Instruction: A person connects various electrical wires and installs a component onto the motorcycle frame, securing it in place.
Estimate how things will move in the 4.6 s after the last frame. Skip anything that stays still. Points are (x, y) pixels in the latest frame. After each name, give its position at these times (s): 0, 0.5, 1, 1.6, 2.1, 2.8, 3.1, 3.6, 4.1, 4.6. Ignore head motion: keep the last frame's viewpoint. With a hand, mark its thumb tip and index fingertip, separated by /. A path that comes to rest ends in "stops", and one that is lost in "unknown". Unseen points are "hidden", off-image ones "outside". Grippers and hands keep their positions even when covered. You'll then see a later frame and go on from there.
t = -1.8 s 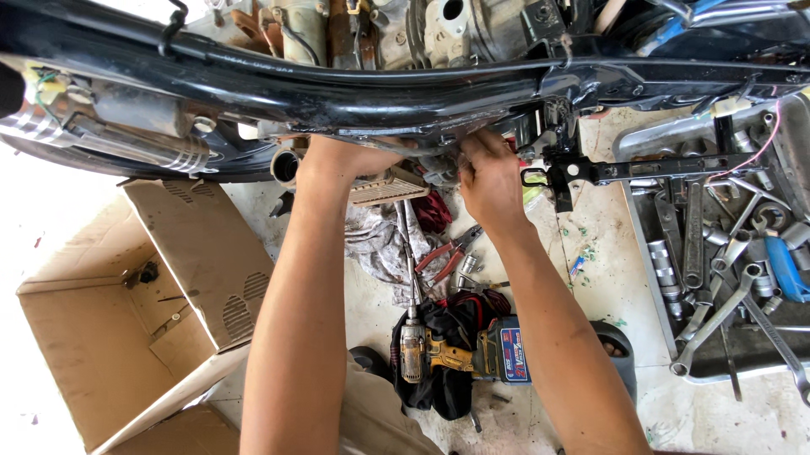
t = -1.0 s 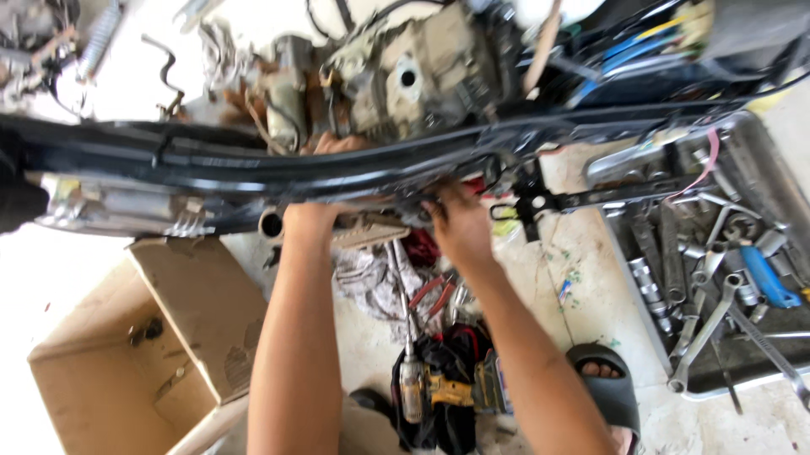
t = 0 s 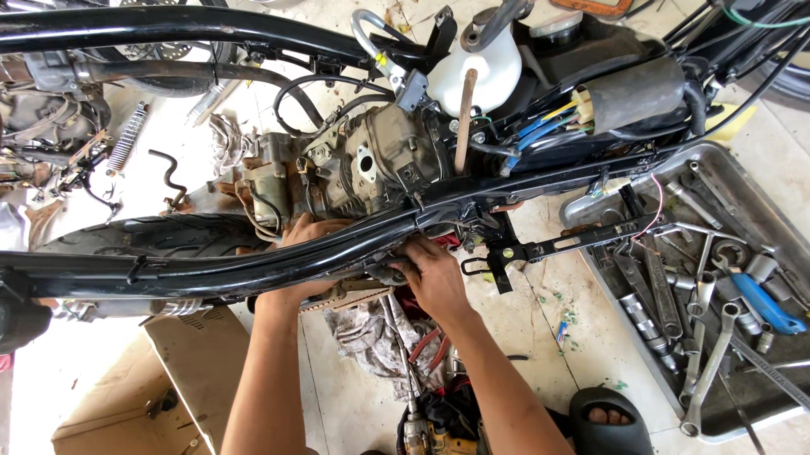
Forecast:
left hand: (350, 266)/(354, 252) (350, 265)/(361, 245) (363, 263)/(366, 240) (358, 242)/(364, 233) (356, 245)/(358, 240) (363, 243)/(349, 242) (362, 247)/(349, 239) (370, 249)/(357, 232) (364, 253)/(347, 238) (365, 240)/(349, 250)
right hand: (392, 268)/(400, 262) (398, 267)/(397, 263) (402, 265)/(405, 259) (403, 258)/(408, 257) (406, 262)/(416, 247) (411, 256)/(420, 259) (400, 260)/(407, 270) (396, 251)/(406, 253) (401, 262)/(407, 260) (402, 261)/(403, 259)

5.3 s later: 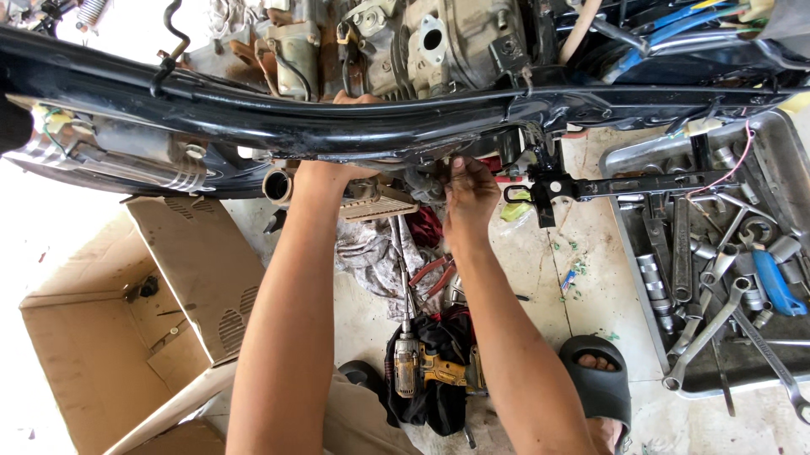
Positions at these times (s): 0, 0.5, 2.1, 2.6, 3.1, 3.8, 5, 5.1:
left hand: (409, 121)/(390, 147) (407, 127)/(388, 143) (424, 215)/(411, 198) (470, 237)/(452, 175) (437, 225)/(403, 177) (445, 220)/(428, 199) (440, 224)/(444, 202) (436, 222)/(444, 201)
right hand: (456, 161)/(455, 166) (459, 164)/(458, 162) (466, 165)/(458, 176) (437, 182)/(435, 162) (441, 163)/(444, 167) (458, 157)/(460, 162) (463, 157)/(470, 154) (456, 152)/(457, 145)

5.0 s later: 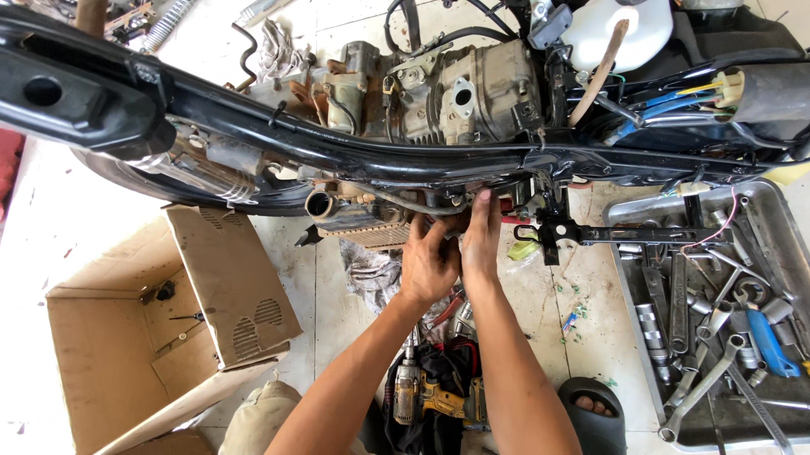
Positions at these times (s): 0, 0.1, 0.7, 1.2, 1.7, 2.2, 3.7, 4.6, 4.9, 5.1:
small metal bracket with wire loop: hidden hidden hidden hidden hidden hidden (501, 206) (492, 190) (493, 190) (493, 198)
left hand: (455, 249)/(461, 230) (451, 248)/(460, 229) (449, 252)/(458, 239) (443, 233)/(445, 236) (437, 231)/(440, 233) (436, 233)/(436, 234) (477, 202)/(479, 205) (473, 197)/(471, 192) (470, 190)/(470, 188) (471, 200)/(471, 203)
right hand: (481, 192)/(486, 191) (475, 188)/(475, 182) (468, 215)/(459, 210) (467, 219)/(461, 221) (466, 237)/(466, 238) (465, 265)/(457, 254) (514, 232)/(518, 208) (502, 206)/(507, 187) (505, 204)/(504, 196) (512, 207)/(513, 202)

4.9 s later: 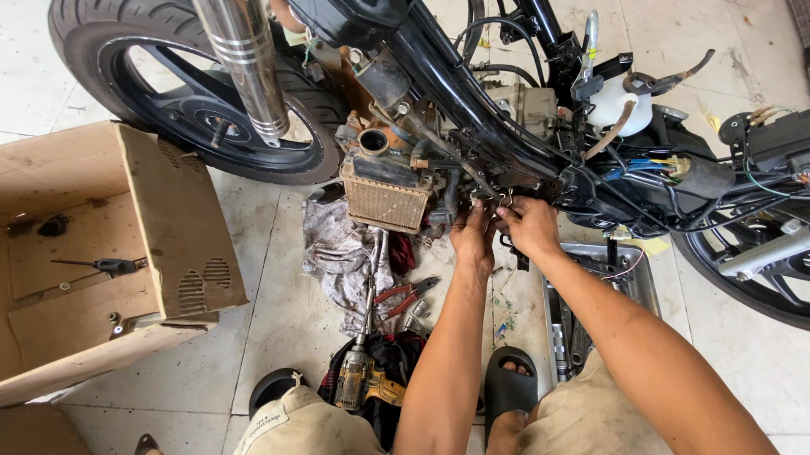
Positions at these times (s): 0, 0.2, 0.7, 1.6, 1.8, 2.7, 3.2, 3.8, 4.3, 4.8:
left hand: (483, 192)/(473, 194) (483, 201)/(473, 206) (479, 203)/(465, 215) (487, 199)/(475, 203) (484, 204)/(475, 207) (478, 207)/(476, 213) (487, 207)/(477, 216) (485, 202)/(482, 200) (494, 206)/(488, 200) (494, 205)/(487, 195)
right hand: (498, 214)/(497, 208) (502, 218)/(500, 215) (499, 217)/(498, 217) (512, 208)/(512, 208) (507, 213)/(510, 210) (497, 216)/(508, 203) (507, 215)/(518, 207) (510, 213)/(518, 209) (517, 202)/(524, 206) (518, 206)/(521, 214)

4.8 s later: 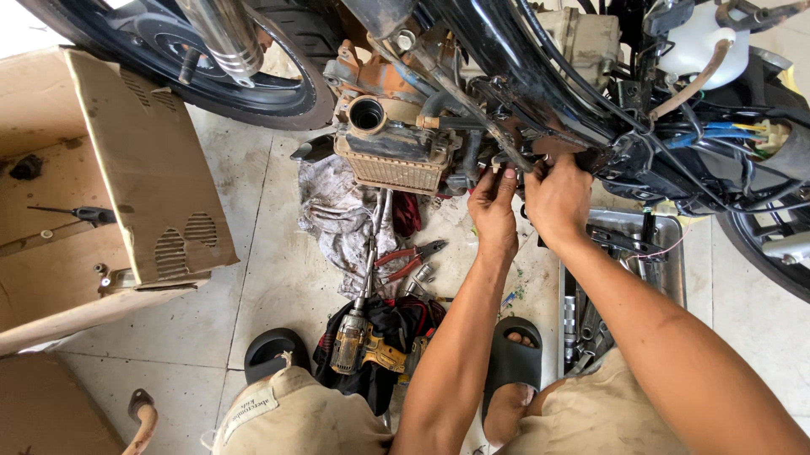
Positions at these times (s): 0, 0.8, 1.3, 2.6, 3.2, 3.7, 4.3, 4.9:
small metal bracket with wire loop: (510, 168) (513, 163) (520, 162) (512, 175) (509, 178) (504, 183) (502, 184) (487, 193)
left hand: (515, 166)/(507, 154) (514, 162)/(513, 152) (510, 156)/(507, 157) (513, 186)/(487, 173) (485, 180)/(483, 179) (477, 185)/(480, 186) (481, 184)/(478, 180) (473, 191)/(471, 188)
right hand: (543, 167)/(546, 177) (518, 185)/(515, 181) (530, 167)/(529, 172) (538, 173)/(533, 159) (539, 164)/(532, 152) (520, 174)/(522, 157) (529, 182)/(525, 168) (528, 158)/(530, 165)

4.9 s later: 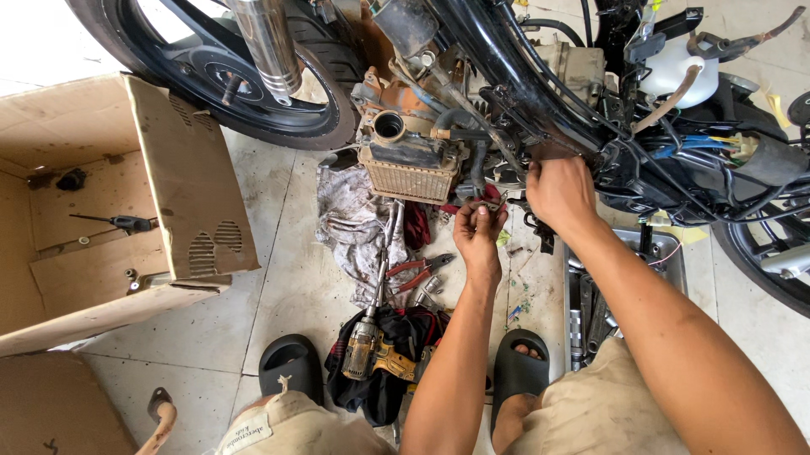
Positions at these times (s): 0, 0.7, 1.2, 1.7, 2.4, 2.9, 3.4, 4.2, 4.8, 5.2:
small metal bracket with wire loop: (494, 206) (476, 211) (491, 227) (506, 208) (518, 233) (517, 227) (520, 208) (490, 165) (509, 171) (513, 175)
left hand: (481, 203)/(479, 201) (459, 206)/(461, 203) (474, 204)/(485, 203) (516, 203)/(499, 178) (497, 216)/(510, 192) (488, 209)/(500, 199) (503, 209)/(503, 204) (502, 168)/(499, 168) (507, 175)/(502, 170) (511, 174)/(499, 168)
right hand: (531, 176)/(533, 183) (523, 160)/(530, 176) (522, 162)/(529, 180) (527, 159)/(526, 175) (506, 204)/(512, 189) (528, 175)/(529, 211) (531, 175)/(534, 188) (525, 185)/(538, 197) (527, 186)/(543, 210) (530, 191)/(544, 215)

